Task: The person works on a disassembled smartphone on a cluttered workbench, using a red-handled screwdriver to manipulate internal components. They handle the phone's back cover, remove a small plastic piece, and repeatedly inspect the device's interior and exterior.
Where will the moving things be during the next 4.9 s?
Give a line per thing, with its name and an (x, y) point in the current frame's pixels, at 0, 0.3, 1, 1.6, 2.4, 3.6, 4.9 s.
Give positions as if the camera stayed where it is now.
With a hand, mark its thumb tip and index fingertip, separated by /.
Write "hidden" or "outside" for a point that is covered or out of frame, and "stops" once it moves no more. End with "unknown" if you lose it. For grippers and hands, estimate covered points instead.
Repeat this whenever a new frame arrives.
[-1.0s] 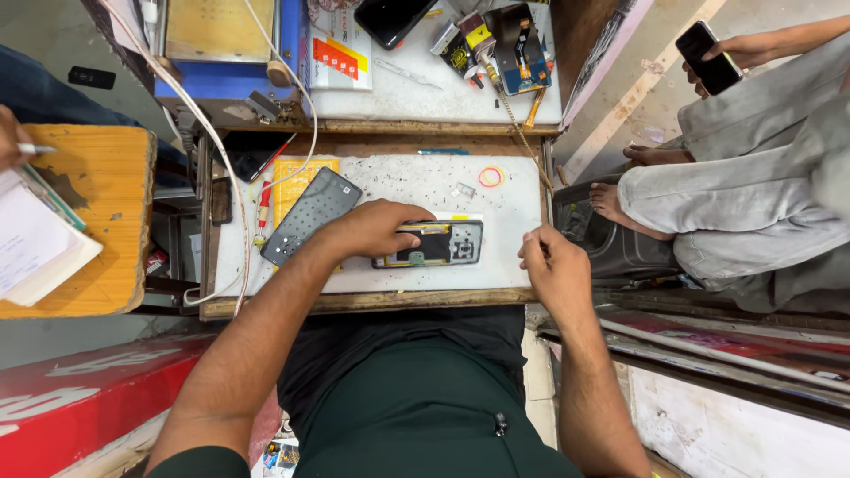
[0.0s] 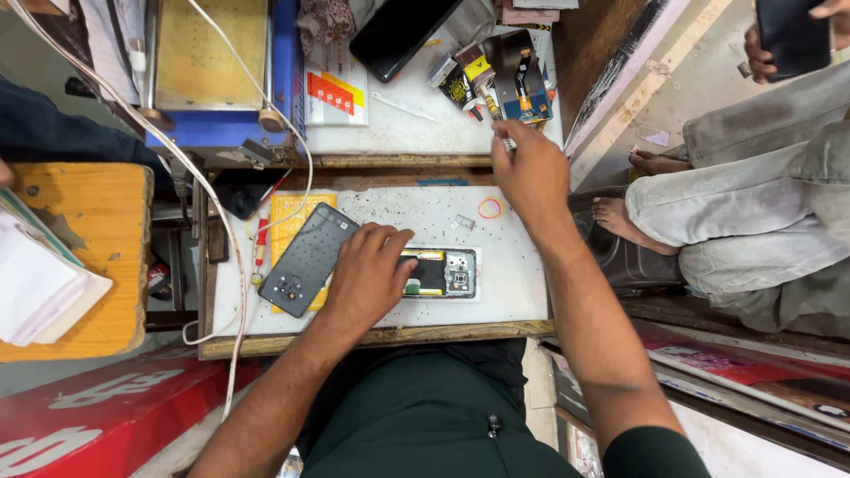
black glue tube with white nozzle: (456, 86) (454, 81) (403, 266) (308, 267) (355, 288) (383, 211) (383, 211)
left hand: (411, 265)/(408, 233) (368, 256)/(365, 242) (399, 267)/(392, 236) (304, 262)/(302, 260) (347, 269)/(362, 269) (426, 312)/(438, 259) (424, 314)/(434, 258)
right hand: (498, 143)/(499, 130) (452, 111)/(468, 86) (426, 288)/(435, 270) (455, 308)/(454, 298) (437, 333)/(438, 327) (476, 279)/(469, 253) (474, 271)/(467, 255)

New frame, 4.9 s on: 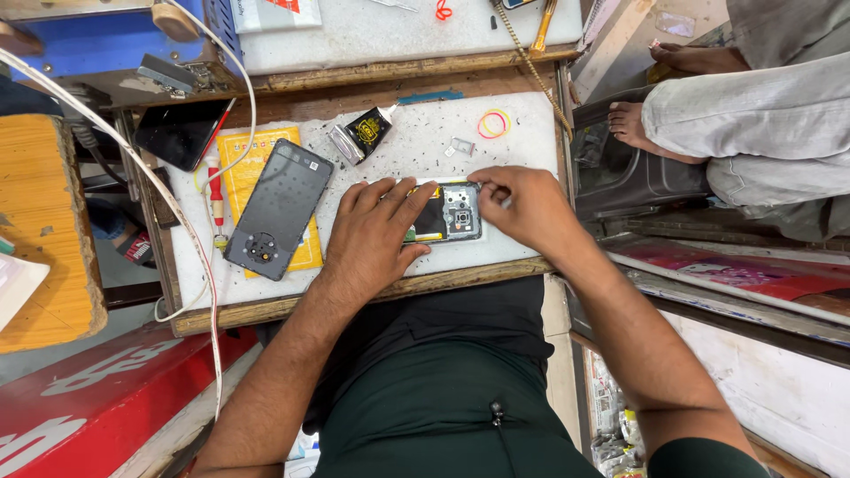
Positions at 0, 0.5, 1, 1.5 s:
right hand: (483, 195)/(473, 177) (481, 213)/(471, 179) (482, 208)/(473, 178) (479, 185)/(472, 175)

